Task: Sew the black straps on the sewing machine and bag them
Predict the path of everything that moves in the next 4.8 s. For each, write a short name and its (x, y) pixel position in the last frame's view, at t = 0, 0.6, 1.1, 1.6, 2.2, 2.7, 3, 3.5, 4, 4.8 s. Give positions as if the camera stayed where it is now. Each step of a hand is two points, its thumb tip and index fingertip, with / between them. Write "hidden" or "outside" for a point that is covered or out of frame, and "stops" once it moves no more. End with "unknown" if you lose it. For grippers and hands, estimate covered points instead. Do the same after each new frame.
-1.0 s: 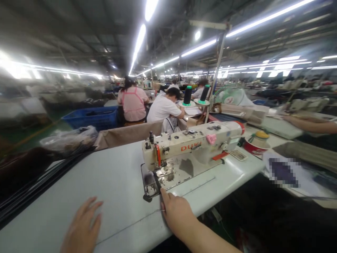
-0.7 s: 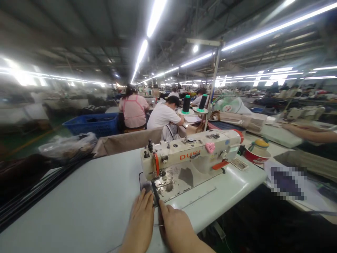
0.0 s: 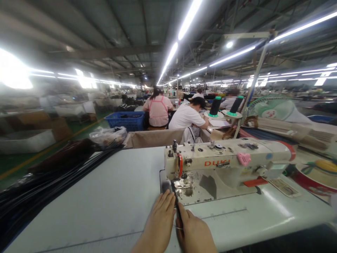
black strap: (175, 193) (174, 193) (170, 184) (171, 184) (168, 177) (158, 160) (154, 161) (151, 162) (152, 163) (152, 175)
small thread snips: (180, 227) (180, 227) (183, 228) (183, 231) (183, 232) (183, 234) (182, 234) (182, 233) (181, 235) (188, 234)
left hand: (171, 209)/(175, 196) (172, 208)/(176, 195) (169, 201)/(174, 190) (167, 198)/(174, 189) (169, 179)/(173, 175) (169, 177)/(171, 174) (166, 181)/(168, 179) (167, 182)/(170, 179) (167, 184)/(169, 184) (172, 198)/(173, 194)
right hand: (184, 220)/(177, 204) (184, 221)/(177, 204) (186, 223)/(179, 217) (185, 222)/(179, 217) (186, 225)/(180, 221) (187, 228)/(179, 222) (186, 226)/(179, 222) (186, 228)/(180, 223) (187, 230)/(180, 224) (188, 223)/(181, 219)

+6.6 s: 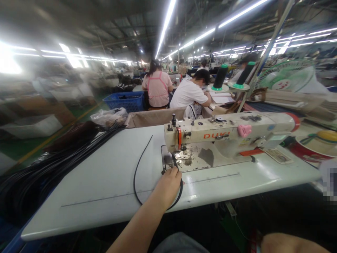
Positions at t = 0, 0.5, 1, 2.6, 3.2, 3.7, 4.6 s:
black strap: (140, 202) (143, 197) (175, 191) (184, 199) (181, 178) (172, 158) (167, 140)
black strap: hidden hidden outside (266, 222) (278, 216) (253, 187) (198, 189)
small thread snips: hidden (234, 239) hidden (252, 225) (262, 217) (242, 195) (204, 197)
left hand: (182, 181)/(182, 178) (177, 181)/(178, 176) (175, 182)/(175, 175) (174, 176)/(179, 170) (172, 175)/(180, 169) (173, 175)/(180, 169) (174, 169)/(177, 164)

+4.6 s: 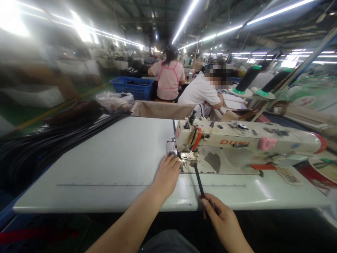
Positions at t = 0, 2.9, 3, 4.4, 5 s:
black strap: (175, 137) hidden hidden (125, 156) (128, 151)
black strap: (203, 195) (184, 171) (185, 172) (183, 170) (180, 159)
small thread snips: (209, 204) (191, 181) (191, 181) (151, 178) (178, 182)
right hand: (202, 199)/(199, 200) (188, 180)/(186, 172) (188, 180)/(186, 173) (149, 170)/(146, 183) (183, 180)/(181, 167)

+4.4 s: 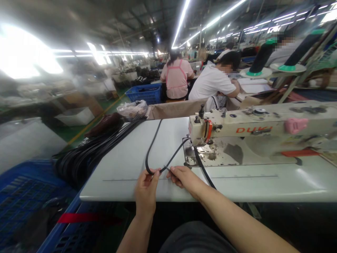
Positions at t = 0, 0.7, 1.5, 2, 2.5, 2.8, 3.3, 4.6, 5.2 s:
black strap: (200, 163) (197, 154) (196, 153) (195, 152) (196, 155) (197, 156) (200, 164) (194, 149) (195, 149)
small thread snips: (172, 172) (198, 176) hidden hidden hidden (202, 180) (204, 183) (213, 180) (213, 180)
left hand: (157, 172)/(154, 171) (150, 174)/(148, 173) unknown
right hand: (169, 165)/(168, 177) (203, 173)/(199, 161) (205, 176)/(202, 165) (204, 175)/(202, 164) (205, 175)/(202, 165) (205, 177)/(202, 166) (205, 178)/(203, 167) (211, 177)/(205, 176) (211, 177)/(206, 176)

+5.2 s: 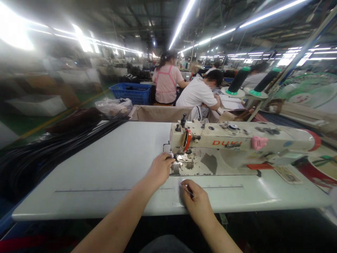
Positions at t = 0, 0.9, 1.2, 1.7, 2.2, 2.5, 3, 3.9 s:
black strap: (174, 157) (172, 155) (165, 136) (160, 139) (156, 146) (156, 153) (150, 172) (175, 185)
left hand: (169, 162)/(174, 160) (172, 152)/(176, 150) (170, 155)/(173, 155) (169, 160)/(171, 160) (173, 168)/(174, 165) (178, 170)/(177, 166) (173, 177)/(173, 169) (178, 186)/(177, 174)
right hand: (186, 187)/(181, 186) (187, 187)/(182, 186) (187, 188)/(182, 187) (187, 187)/(182, 186) (187, 188)/(182, 186) (187, 189)/(182, 187) (241, 192)/(231, 194) outside

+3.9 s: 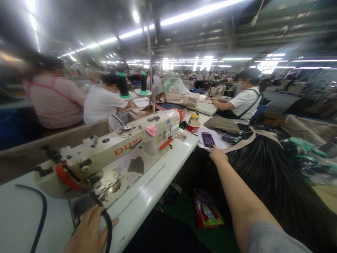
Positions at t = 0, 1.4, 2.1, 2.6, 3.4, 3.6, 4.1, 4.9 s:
black strap: (107, 221) hidden (107, 222) (105, 223) (103, 220) (102, 219) (103, 216) (95, 199)
right hand: (212, 154)/(213, 145) (213, 154)/(214, 145) (213, 148)/(214, 142) (212, 148)/(213, 142) (214, 148)/(213, 144) (214, 149)/(212, 145) (213, 149)/(213, 143) (177, 166)/(173, 158)

